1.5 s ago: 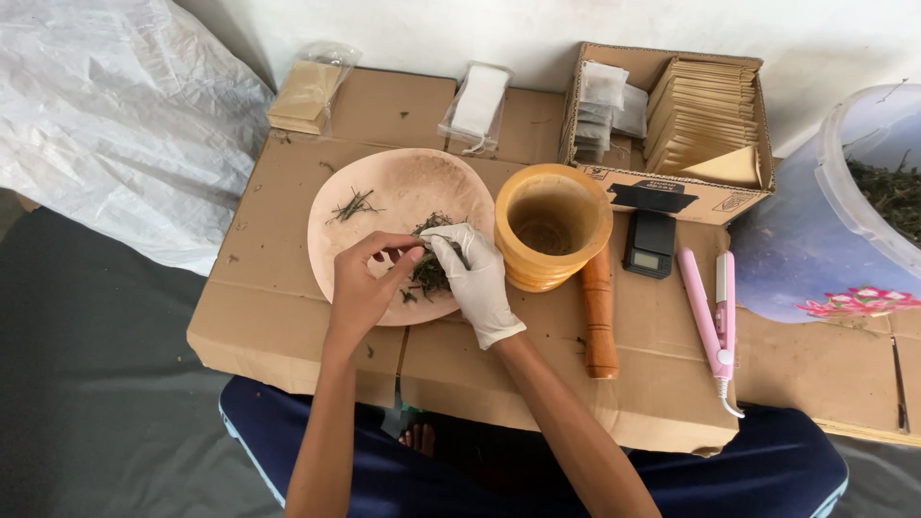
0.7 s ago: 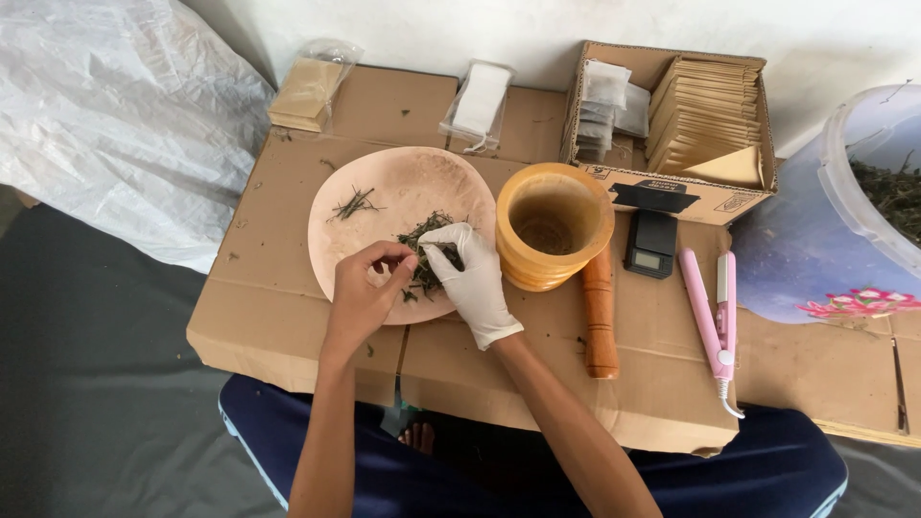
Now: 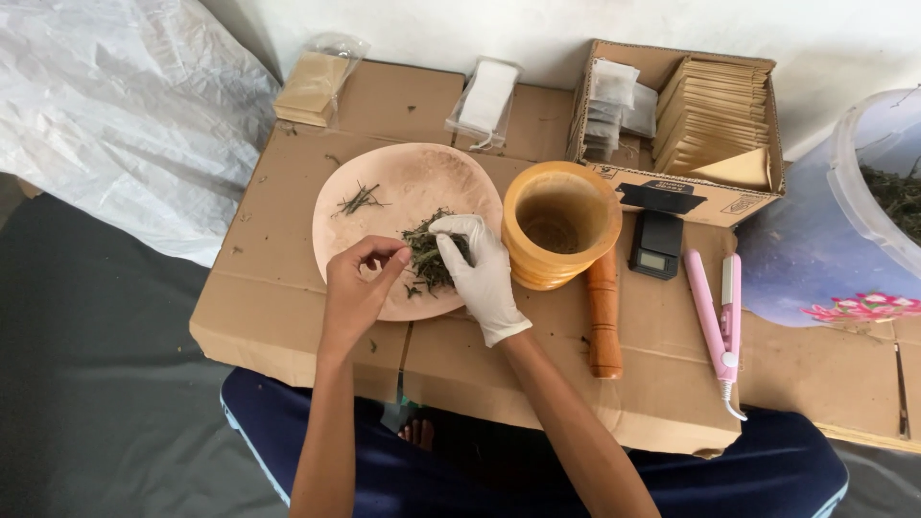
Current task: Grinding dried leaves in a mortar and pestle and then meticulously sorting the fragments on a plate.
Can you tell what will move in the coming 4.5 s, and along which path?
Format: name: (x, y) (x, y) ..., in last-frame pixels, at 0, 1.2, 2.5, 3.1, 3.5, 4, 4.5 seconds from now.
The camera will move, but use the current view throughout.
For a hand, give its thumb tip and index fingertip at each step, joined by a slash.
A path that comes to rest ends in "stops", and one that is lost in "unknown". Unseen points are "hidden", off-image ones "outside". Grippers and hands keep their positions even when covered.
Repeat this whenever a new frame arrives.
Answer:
left hand: (409, 254)/(408, 254) (415, 263)/(413, 264) (347, 196)/(344, 194) (405, 235)/(405, 224) (407, 234)/(407, 232) (406, 239)/(403, 237) (414, 245)/(411, 244)

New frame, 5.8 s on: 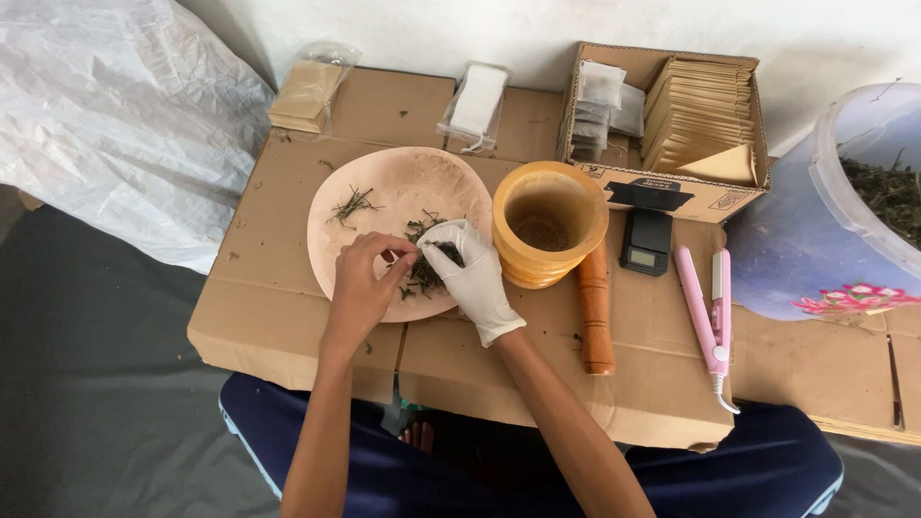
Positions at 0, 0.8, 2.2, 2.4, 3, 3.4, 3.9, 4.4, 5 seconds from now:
left hand: (417, 255)/(418, 252) (399, 257)/(403, 256) (394, 265)/(399, 261) (381, 261)/(385, 255) (330, 219)/(332, 211) (387, 237)/(381, 236) (404, 239)/(400, 244) (415, 247)/(413, 252) (394, 255)/(394, 259)
right hand: (421, 248)/(421, 240) (419, 246)/(417, 230) (419, 243)/(418, 238) (425, 241)/(423, 238) (442, 247)/(425, 247) (449, 243)/(428, 242) (447, 240)/(428, 237) (423, 241)/(429, 233) (434, 235)/(430, 229)

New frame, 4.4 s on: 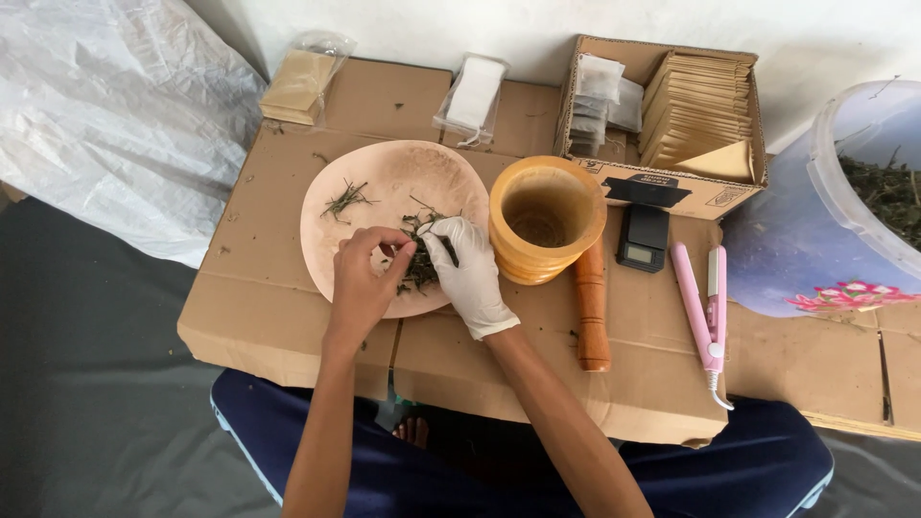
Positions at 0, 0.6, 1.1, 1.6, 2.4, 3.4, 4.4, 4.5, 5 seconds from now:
left hand: (412, 243)/(411, 247) (391, 251)/(391, 254) (395, 259)/(393, 262) (404, 256)/(401, 255) (408, 257)/(406, 259) (408, 251)/(404, 250) (412, 259)/(409, 264) stops
right hand: (421, 237)/(427, 228) (431, 231)/(428, 225) (425, 230)/(426, 224) (406, 246)/(408, 235) (410, 248)/(412, 246) (411, 247)/(409, 237) (417, 241)/(421, 236) stops

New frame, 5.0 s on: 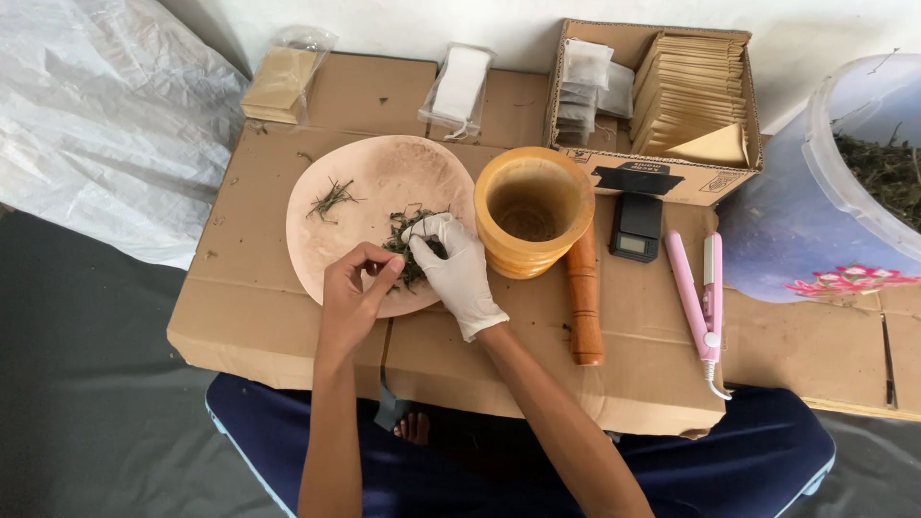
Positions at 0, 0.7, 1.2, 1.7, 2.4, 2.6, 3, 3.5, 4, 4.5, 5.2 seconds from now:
left hand: (403, 262)/(401, 267) (406, 256)/(400, 265) (391, 241)/(392, 243) (395, 241)/(397, 242) (396, 241)/(400, 248) (396, 241)/(399, 248) (388, 243)/(391, 248) (370, 241)/(374, 244) (310, 219)/(306, 218) (295, 216)/(291, 214) (387, 254)/(382, 237)
right hand: (407, 242)/(410, 235) (410, 240)/(411, 239) (410, 243)/(403, 233) (400, 240)/(401, 232) (404, 237)/(405, 234) (404, 236)/(403, 234) (409, 232)/(405, 232) (418, 231)/(409, 225) (431, 234)/(418, 209) (427, 237)/(417, 206) (425, 239)/(416, 209)

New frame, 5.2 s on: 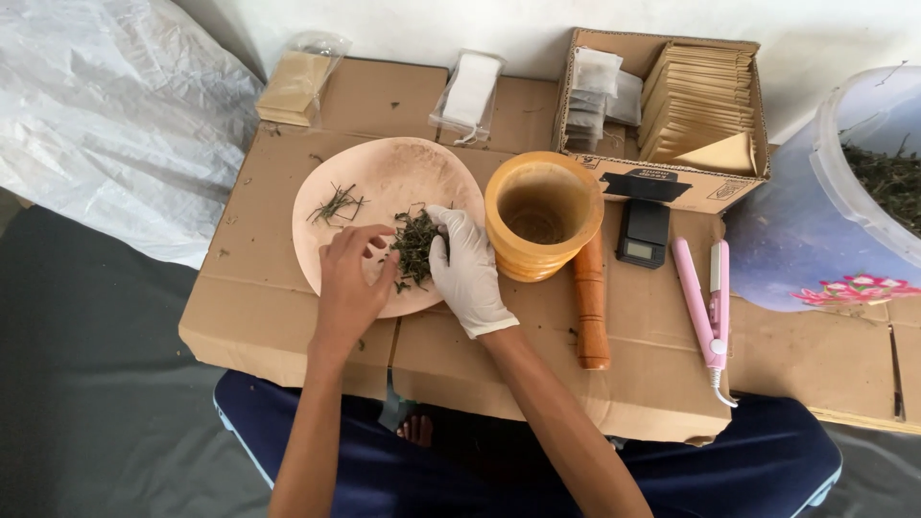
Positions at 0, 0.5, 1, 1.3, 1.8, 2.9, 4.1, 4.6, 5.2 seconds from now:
left hand: (399, 254)/(394, 237) (402, 256)/(397, 257) (377, 242)/(374, 243) (385, 245)/(383, 245) (386, 243)/(385, 244) (382, 249)/(383, 251) (397, 246)/(398, 249) (400, 251)/(398, 256) (389, 269)/(391, 276)
right hand: (436, 240)/(428, 210) (421, 248)/(420, 240) (429, 235)/(415, 222) (410, 251)/(404, 216) (402, 250)/(403, 225) (414, 234)/(409, 222) (416, 233)/(413, 227) (411, 240)/(409, 230) (419, 235)/(417, 232)

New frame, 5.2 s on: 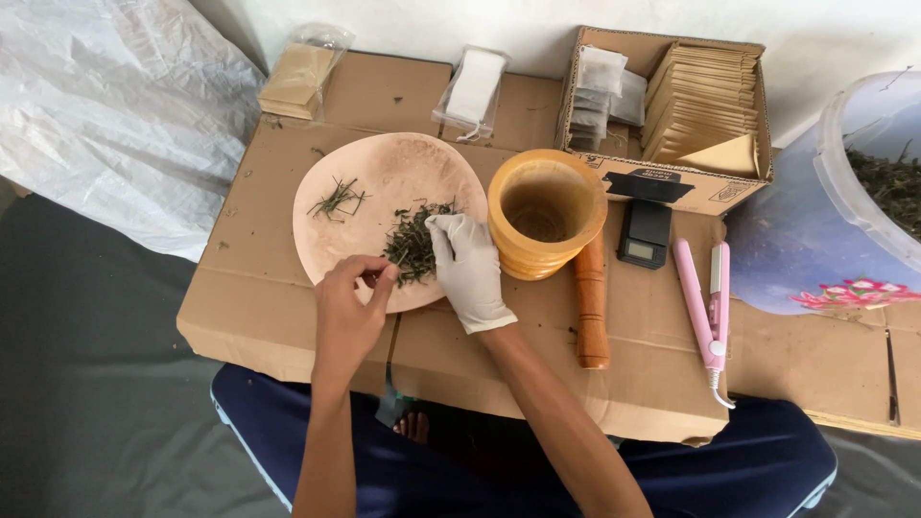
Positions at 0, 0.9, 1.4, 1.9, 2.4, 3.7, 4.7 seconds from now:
left hand: (394, 264)/(395, 271) (368, 243)/(363, 237) (323, 198)/(319, 196) (389, 225)/(395, 215) (413, 221)/(416, 214) (412, 211)/(412, 212) (350, 216)/(346, 210)
right hand: (425, 230)/(422, 227) (416, 237)/(407, 227) (426, 227)/(417, 214) (430, 228)/(419, 211) (443, 226)/(434, 209) (437, 224)/(430, 222) (413, 247)/(400, 234)

